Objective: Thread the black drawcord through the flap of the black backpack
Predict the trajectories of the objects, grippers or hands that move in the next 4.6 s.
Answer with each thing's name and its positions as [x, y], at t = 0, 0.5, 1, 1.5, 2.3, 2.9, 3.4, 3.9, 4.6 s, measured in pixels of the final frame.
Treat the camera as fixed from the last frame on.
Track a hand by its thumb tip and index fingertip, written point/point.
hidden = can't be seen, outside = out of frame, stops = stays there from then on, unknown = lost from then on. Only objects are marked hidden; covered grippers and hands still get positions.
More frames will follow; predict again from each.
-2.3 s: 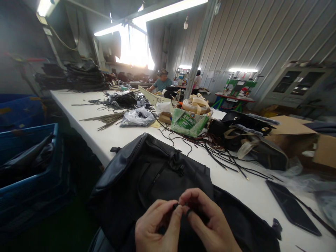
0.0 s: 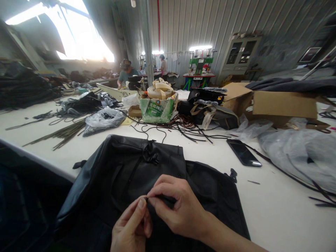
small black plastic cord lock: [145, 199] [146, 199] [147, 199] [147, 198] [147, 197] [147, 196] [152, 200] [151, 200] [155, 203]
black drawcord: [151, 198] [153, 199] [153, 198] [153, 198] [154, 202] [152, 197] [164, 203] [162, 202] [161, 202]
thin metal pin: [254, 182] [254, 182] [254, 182] [254, 182] [254, 182] [254, 182] [252, 182] [251, 182] [163, 203]
right hand: [153, 199]/[146, 203] [153, 206]/[146, 202] [153, 202]/[144, 202] [154, 199]/[145, 200] [154, 200]/[145, 202] [155, 201]/[144, 192] [211, 159]/[206, 155] [258, 183]/[255, 184] [174, 199]/[167, 203]

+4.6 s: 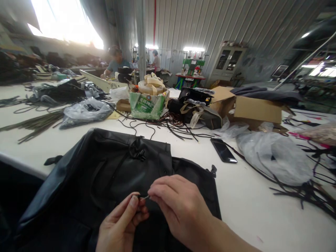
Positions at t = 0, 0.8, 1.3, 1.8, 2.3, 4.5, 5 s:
small black plastic cord lock: [139, 198] [138, 197] [138, 197] [139, 199] [140, 200] [148, 204] [149, 206]
right hand: [158, 193]/[150, 198] [154, 198]/[150, 205] [151, 199]/[147, 208] [149, 203]/[147, 216] [150, 204]/[143, 212] [159, 200]/[154, 198] [160, 202]/[158, 211]

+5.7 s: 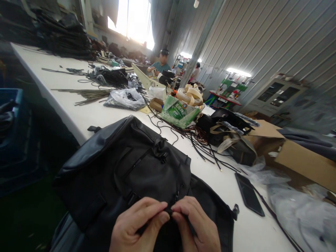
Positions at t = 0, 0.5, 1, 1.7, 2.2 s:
left hand: [169, 214]/[169, 206] [172, 214]/[170, 206] [175, 207]/[175, 204] [173, 209]/[174, 207] [177, 211]/[178, 209]
right hand: [178, 212]/[174, 217] [179, 214]/[175, 221] [181, 212]/[180, 221] [181, 224]/[173, 216] [183, 222]/[175, 217]

